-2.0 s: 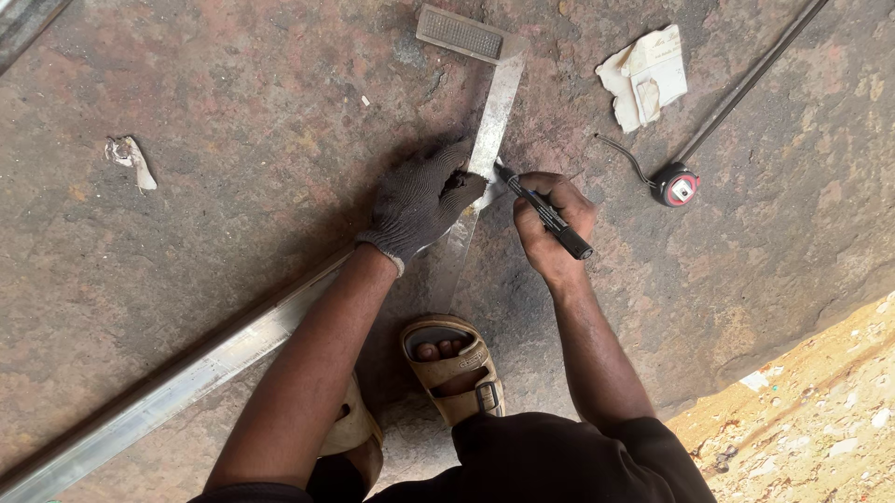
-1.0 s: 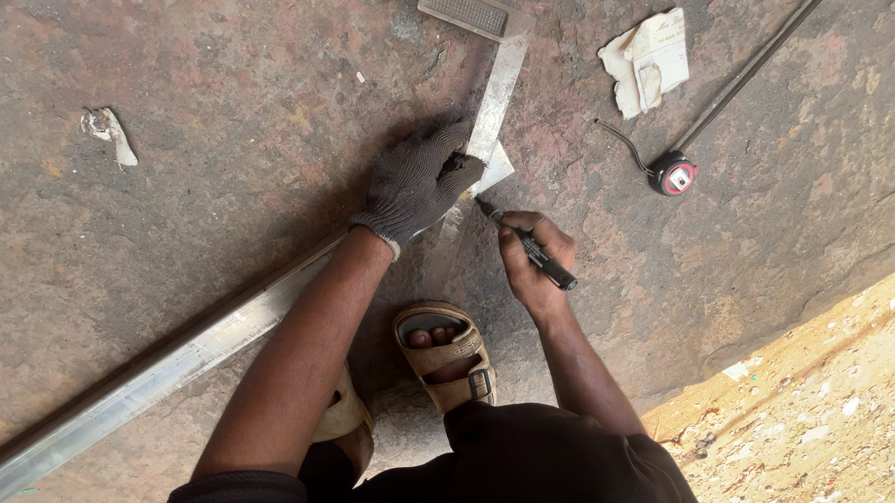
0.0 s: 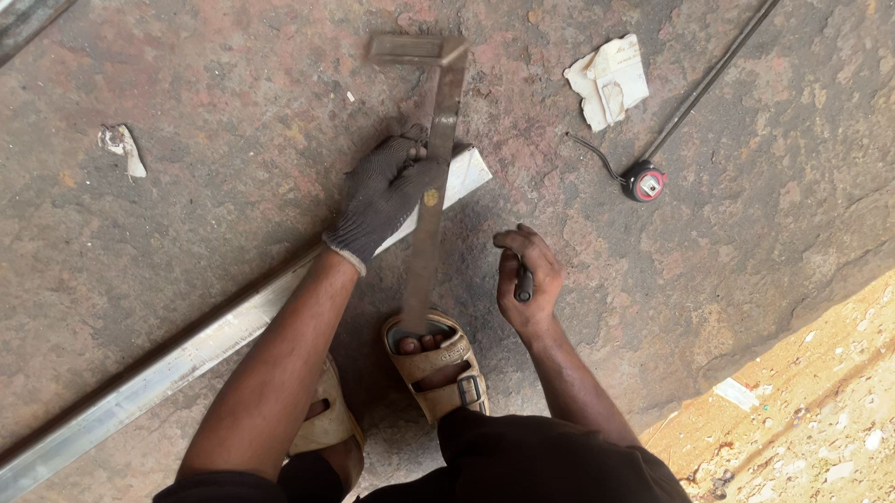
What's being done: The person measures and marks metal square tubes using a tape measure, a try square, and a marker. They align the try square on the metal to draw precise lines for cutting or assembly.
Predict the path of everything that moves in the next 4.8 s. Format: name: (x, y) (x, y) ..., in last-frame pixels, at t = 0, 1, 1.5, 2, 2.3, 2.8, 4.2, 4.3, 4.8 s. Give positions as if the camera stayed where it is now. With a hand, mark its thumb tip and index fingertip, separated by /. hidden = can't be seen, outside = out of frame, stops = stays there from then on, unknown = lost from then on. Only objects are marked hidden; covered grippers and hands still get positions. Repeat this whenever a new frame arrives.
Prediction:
steel try square: (443, 126) (385, 134) (382, 135) (385, 136) (387, 137) (391, 137) (432, 144) (433, 142) (411, 161)
black marker pen: (524, 274) (547, 181) (545, 178) (545, 175) (544, 176) (562, 197) (494, 258) (493, 253) (529, 218)
long silver square tube: (249, 317) (267, 289) (261, 263) (260, 263) (256, 272) (258, 293) (258, 318) (256, 311) (261, 281)
left hand: (440, 161)/(437, 159) (413, 164)/(403, 172) (410, 149)/(395, 160) (414, 148)/(395, 164) (415, 151)/(396, 164) (421, 162)/(403, 158) (426, 237)/(381, 183) (425, 237)/(379, 185) (415, 232)/(391, 170)
right hand: (511, 242)/(497, 233) (516, 160)/(514, 156) (511, 158)/(510, 156) (510, 157)/(509, 156) (507, 155)/(508, 156) (534, 170)/(533, 163) (477, 247)/(484, 234) (479, 245)/(488, 233) (506, 205)/(509, 192)

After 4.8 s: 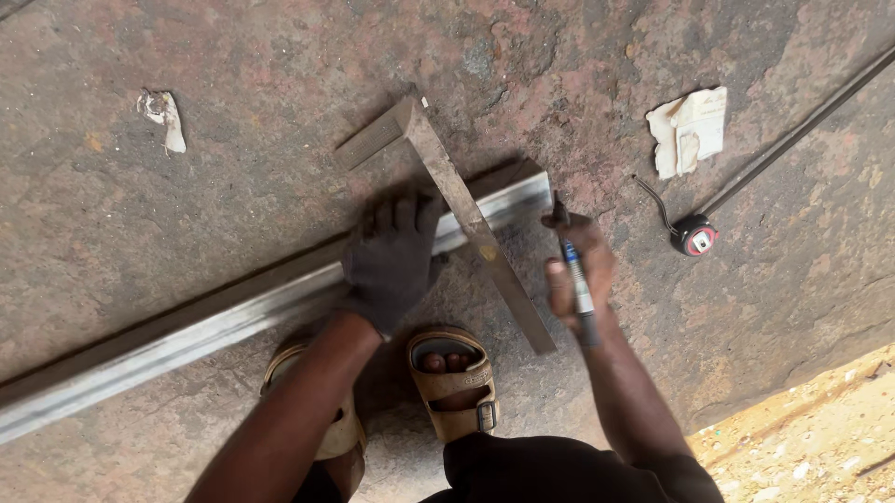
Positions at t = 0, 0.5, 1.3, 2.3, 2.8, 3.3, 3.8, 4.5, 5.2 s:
steel try square: (443, 172) (443, 172) (443, 172) (443, 159) (489, 222) (498, 230) (493, 231) (504, 246) (507, 242)
black marker pen: (575, 271) (582, 245) (582, 244) (501, 304) (528, 355) (541, 360) (522, 352) (536, 366) (530, 308)
long silver square tube: (268, 303) (273, 294) (277, 292) (274, 329) (274, 329) (274, 329) (274, 329) (288, 310) (290, 311)
left hand: (442, 255)/(429, 187) (445, 257)/(431, 201) (447, 252)/(433, 201) (477, 260)/(439, 185) (475, 202)/(431, 148) (498, 200)/(470, 185) (439, 222)/(423, 207) (474, 271)/(463, 186) (465, 269)/(468, 199)
right hand: (551, 252)/(557, 235) (536, 219)/(532, 208) (534, 216)/(530, 206) (486, 275)/(495, 257) (511, 328)/(525, 320) (520, 324)/(537, 317) (510, 325)/(524, 312) (522, 337)/(534, 327) (508, 285)/(517, 271)

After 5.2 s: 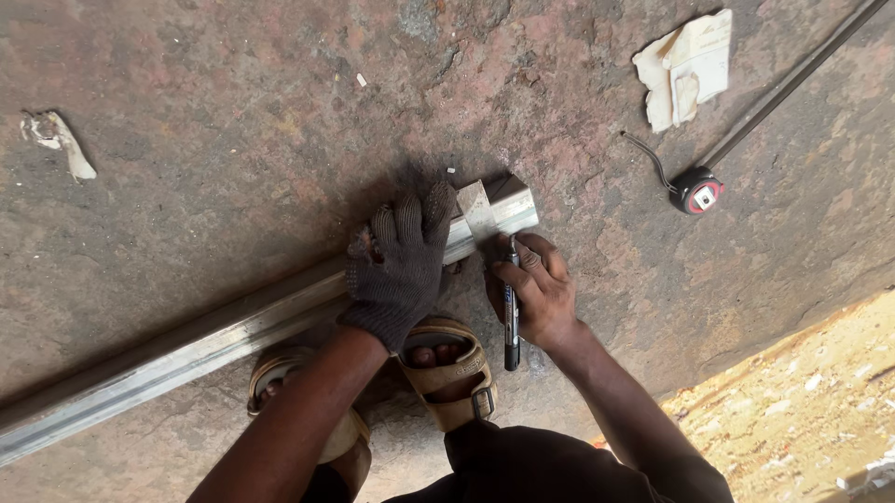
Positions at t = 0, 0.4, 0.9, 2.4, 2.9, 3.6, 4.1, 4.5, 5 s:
steel try square: (485, 231) (486, 240) (483, 245) (489, 251) (487, 243) (487, 241) (485, 241) (487, 242) (493, 249)
black marker pen: (512, 305) (514, 306) (514, 311) (585, 270) (516, 296) (533, 297) (532, 293) (532, 291) (564, 262)
left hand: (440, 265)/(436, 190) (451, 274)/(437, 203) (453, 254)/(426, 197) (464, 260)/(442, 198) (462, 262)/(442, 198) (470, 244)/(439, 196) (467, 251)/(444, 196) (467, 252)/(445, 197) (468, 259)/(445, 200)
right hand: (488, 278)/(496, 267) (491, 283)/(498, 272) (489, 289)/(497, 278) (549, 246)/(546, 235) (490, 274)/(500, 261) (498, 289)/(510, 273) (496, 285)/(508, 269) (495, 286)/(511, 263) (516, 238)/(522, 229)

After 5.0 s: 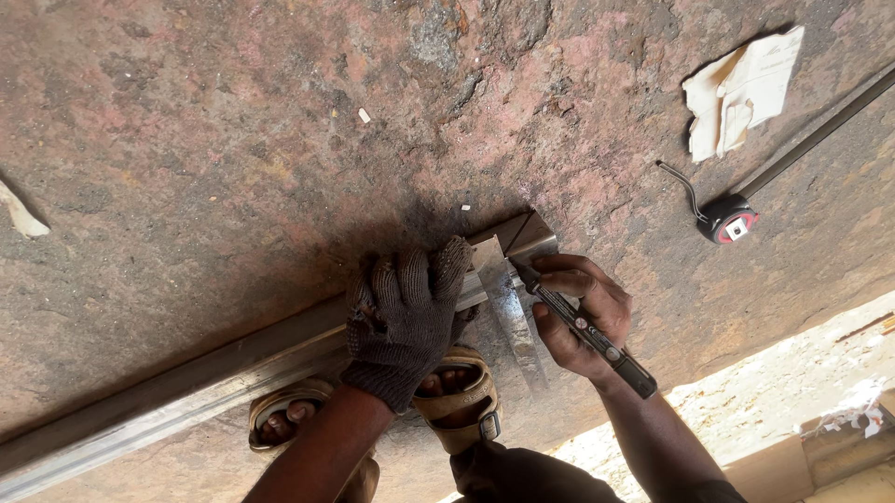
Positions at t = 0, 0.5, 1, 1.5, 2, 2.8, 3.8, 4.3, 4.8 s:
steel try square: (503, 292) (502, 292) (501, 293) (502, 293) (505, 293) (505, 290) (501, 287) (500, 280) (490, 250)
black marker pen: (586, 330) (617, 319) (583, 328) (592, 323) (602, 315) (597, 315) (611, 338) (578, 328) (498, 295)
left hand: (475, 302)/(453, 243) (472, 303)/(455, 242) (470, 302)/(454, 240) (473, 301)/(452, 240) (476, 298)/(453, 239) (474, 297)/(455, 236) (467, 301)/(453, 225) (463, 297)/(450, 213) (442, 266)/(447, 209)
right hand: (533, 296)/(540, 282) (561, 276)/(556, 271) (533, 303)/(534, 288) (542, 300)/(546, 287) (543, 291)/(554, 272) (532, 288)/(542, 272) (560, 303)/(565, 291) (533, 302)/(539, 291) (478, 291)/(509, 271)

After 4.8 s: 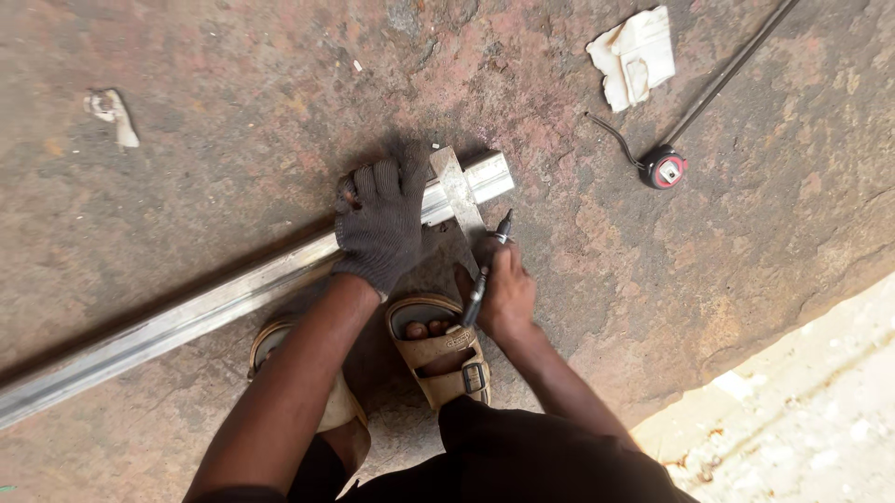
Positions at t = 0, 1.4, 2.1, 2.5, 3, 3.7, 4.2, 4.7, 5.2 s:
steel try square: (466, 210) (464, 213) (462, 208) (462, 210) (463, 209) (463, 208) (457, 193) (577, 153) (461, 163)
black marker pen: (485, 271) (520, 244) (519, 245) (518, 247) (520, 246) (530, 239) (477, 253) (599, 248) (523, 221)
long silver square tube: (252, 291) (245, 284) (245, 283) (244, 283) (246, 284) (245, 283) (241, 279) (234, 278) (230, 269)
left hand: (424, 217)/(413, 140) (436, 217)/(408, 136) (433, 218)/(402, 132) (434, 220)/(403, 132) (435, 217)/(403, 130) (433, 217)/(401, 130) (433, 217)/(401, 133) (408, 250)/(369, 171) (371, 178)/(331, 141)
right hand: (467, 269)/(492, 248) (493, 229)/(489, 213) (492, 233)/(489, 213) (490, 230)/(486, 211) (494, 229)/(488, 211) (500, 221)/(494, 201) (471, 247)/(483, 225) (577, 225)/(603, 215) (503, 213)/(510, 196)

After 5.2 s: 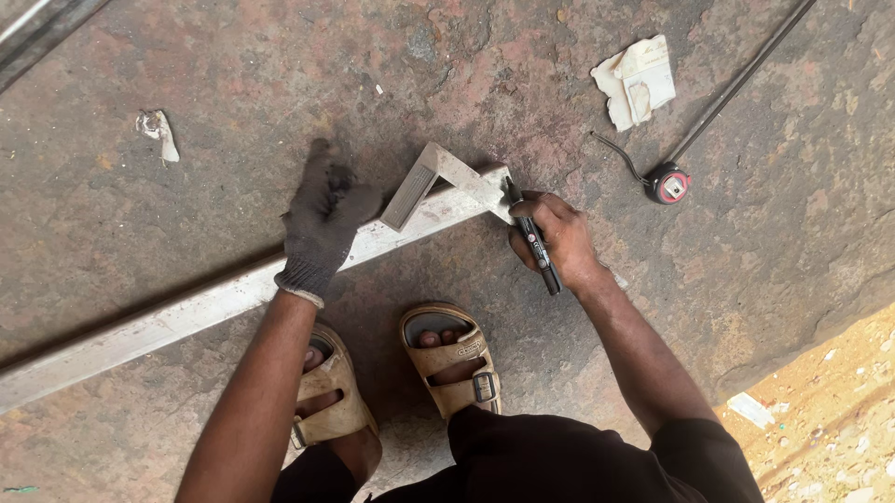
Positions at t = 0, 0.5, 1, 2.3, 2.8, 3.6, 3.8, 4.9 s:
steel try square: (473, 183) (474, 190) (474, 191) (484, 187) (485, 191) stops
left hand: (388, 194)/(353, 162) (459, 187)/(405, 144) (461, 189)/(413, 174) (463, 176)/(432, 135) (465, 187)/(430, 144) (465, 189)/(437, 165) (466, 191)/(437, 170) (464, 188)/(433, 173)
right hand: (513, 230)/(519, 213) (512, 225)/(525, 210) (513, 227)/(520, 211) (505, 220)/(528, 201) (504, 217)/(528, 198) (502, 219)/(522, 204) (505, 223)/(524, 207) (518, 223)/(544, 204)

